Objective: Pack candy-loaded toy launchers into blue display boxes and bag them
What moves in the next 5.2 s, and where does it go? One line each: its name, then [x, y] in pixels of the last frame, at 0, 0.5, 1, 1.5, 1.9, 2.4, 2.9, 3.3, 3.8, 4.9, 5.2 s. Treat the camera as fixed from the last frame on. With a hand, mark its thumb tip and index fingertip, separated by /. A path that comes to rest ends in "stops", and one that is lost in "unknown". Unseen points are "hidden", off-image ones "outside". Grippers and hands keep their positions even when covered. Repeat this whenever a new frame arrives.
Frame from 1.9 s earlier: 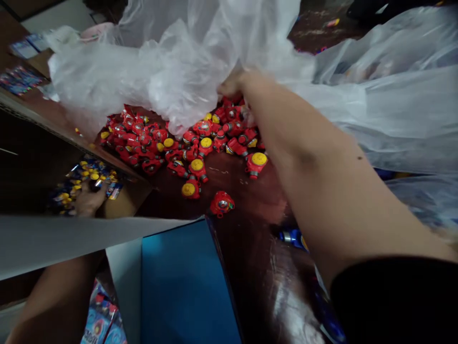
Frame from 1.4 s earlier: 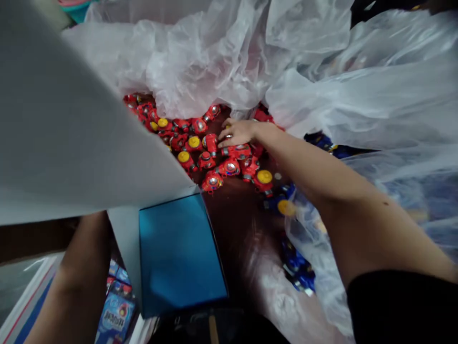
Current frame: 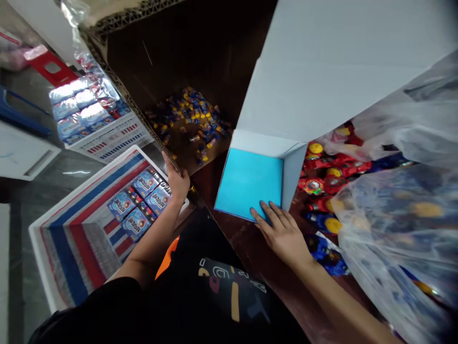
large brown cardboard carton: [182, 86] [190, 96] [203, 113] stops
blue display box with white lid: [250, 182] [258, 180] [258, 180] [258, 180] [258, 180] [258, 180] [258, 180] [258, 180] [271, 189] [284, 184] [284, 184]
red toy launcher: hidden hidden hidden hidden [332, 208] [300, 225] [291, 199] [297, 195] [274, 158] [266, 149] [266, 149]
candy tube with yellow cap: hidden hidden hidden hidden [245, 191] [262, 212] [249, 196] [257, 195] [259, 160] hidden hidden
candy tube with yellow cap: hidden hidden hidden hidden hidden hidden hidden hidden [230, 159] [228, 169] [233, 179]
right hand: [261, 224]/[251, 211] [300, 220]/[298, 203] [324, 209]/[326, 195] [301, 186]/[305, 174] [320, 215]/[316, 191] [290, 223]/[281, 216] [298, 217]/[303, 196] [304, 206]/[312, 178] [273, 161]/[268, 147] [321, 183]/[341, 185] [340, 210]/[377, 180]

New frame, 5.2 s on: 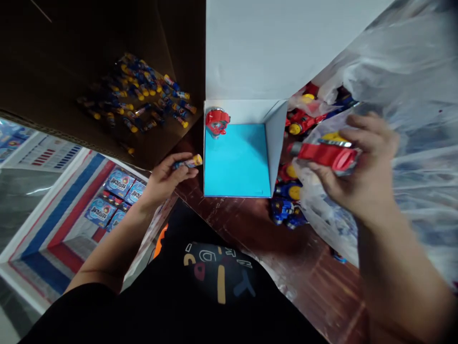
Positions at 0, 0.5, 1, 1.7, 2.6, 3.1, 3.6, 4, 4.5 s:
red toy launcher: [326, 155] [268, 182] [255, 172] [225, 147] [219, 141] stops
red toy launcher: hidden hidden hidden hidden hidden [279, 177] [257, 189] [246, 196] [241, 174]
candy tube with yellow cap: [188, 162] [219, 181] [222, 177] [214, 149] hidden hidden hidden hidden hidden
candy tube with yellow cap: hidden hidden hidden hidden hidden [235, 181] [226, 189] [213, 196] [221, 174]
left hand: [189, 168]/[189, 158] [226, 185]/[228, 181] [221, 184]/[225, 163] [222, 169]/[201, 146] [182, 122]/[185, 116] [236, 186]/[236, 182] [230, 195]/[231, 185] [216, 203]/[218, 196] [225, 197]/[203, 162]
right hand: [292, 168]/[318, 131] [253, 198]/[266, 161] [250, 175]/[254, 154] [223, 151]/[216, 130] unknown

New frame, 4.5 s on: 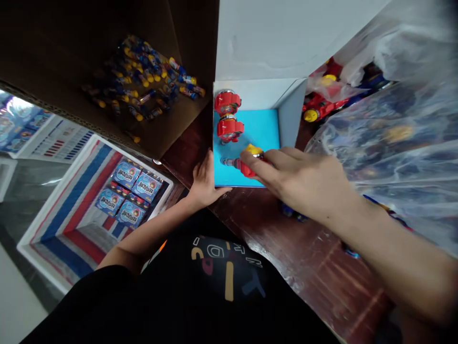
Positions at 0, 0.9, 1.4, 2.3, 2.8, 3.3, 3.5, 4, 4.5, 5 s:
red toy launcher: [252, 163] [228, 157] [228, 157] [228, 157] [228, 157] [239, 159] [240, 160] [235, 152] stops
red toy launcher: hidden hidden [353, 152] [314, 180] [288, 197] [245, 190] [232, 188] [233, 179] [239, 179] [239, 179]
candy tube with yellow cap: hidden hidden [184, 154] [233, 185] [239, 186] hidden hidden hidden hidden hidden
left hand: [232, 189]/[211, 152] [179, 98]/[167, 105] [193, 152]/[192, 143] [235, 206]/[242, 192] [233, 202]/[235, 163] [231, 171]/[246, 156] [232, 170]/[246, 151] [180, 92]/[181, 81] unknown
right hand: [263, 166]/[245, 154] [301, 164]/[294, 139] [323, 171]/[340, 132] [217, 213]/[204, 188] [289, 213]/[297, 180] unknown

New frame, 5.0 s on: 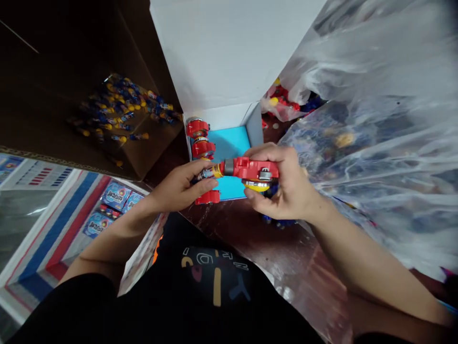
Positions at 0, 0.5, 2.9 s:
red toy launcher: [254, 171] [253, 194] [267, 188]
candy tube with yellow cap: [210, 173] [217, 191] hidden
left hand: [218, 184]/[222, 173] [216, 194]/[220, 183] [210, 182]/[221, 161]
right hand: [247, 194]/[253, 167] [245, 219]/[245, 178] [343, 211]/[353, 163]

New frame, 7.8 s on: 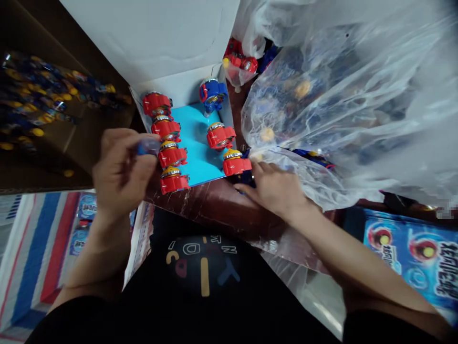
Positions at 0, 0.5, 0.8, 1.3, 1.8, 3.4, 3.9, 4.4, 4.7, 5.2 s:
blue toy launcher: hidden [333, 179] [245, 183] [236, 169] [216, 145] [185, 103] stops
blue toy launcher: hidden hidden hidden hidden hidden [273, 195] [208, 166] [207, 168] [200, 170] [229, 142]
candy tube with yellow cap: [148, 146] [188, 174] [196, 190] [183, 180] [173, 168] hidden hidden hidden hidden hidden
candy tube with yellow cap: hidden hidden hidden hidden hidden hidden [157, 187] [169, 183] [156, 189] [170, 169]
left hand: [156, 154]/[153, 137] [195, 186]/[173, 172] [198, 195]/[207, 172] [196, 189]/[204, 173] [183, 177]/[186, 154] [126, 133]/[120, 131] [174, 198]/[172, 179] [176, 190]/[176, 173] [164, 193]/[174, 196] [177, 184]/[177, 153]
right hand: [242, 180]/[251, 165] [313, 195]/[327, 142] [232, 196]/[230, 153] [219, 187]/[213, 158] [225, 175]/[217, 103] [271, 205]/[261, 185] [195, 190]/[196, 158] [182, 196]/[191, 148] [213, 183]/[155, 175] [201, 171]/[211, 127]

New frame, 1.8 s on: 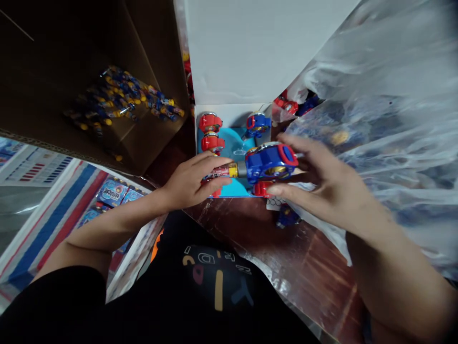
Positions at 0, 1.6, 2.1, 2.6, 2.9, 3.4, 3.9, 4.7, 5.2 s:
blue toy launcher: [270, 162] [234, 123] stops
blue toy launcher: hidden [300, 224] [251, 179] [248, 180] [251, 179] [276, 163] [305, 121] [231, 138] [235, 144]
candy tube with yellow cap: hidden hidden [206, 184] [212, 184] [206, 185] [226, 172] [235, 133] hidden hidden
left hand: [230, 182]/[236, 164] [173, 135]/[168, 133] [219, 197]/[219, 181] [217, 191]/[220, 178] [218, 190]/[215, 196] [230, 185]/[234, 161] [232, 156]/[236, 109] [221, 136]/[229, 117] unknown
right hand: [270, 188]/[279, 131] [297, 234]/[292, 210] [241, 195]/[245, 169] [229, 196]/[239, 160] [257, 193]/[243, 170] [253, 179]/[262, 147] [268, 146]/[286, 111] [233, 146]/[233, 134] [282, 104]/[306, 110]

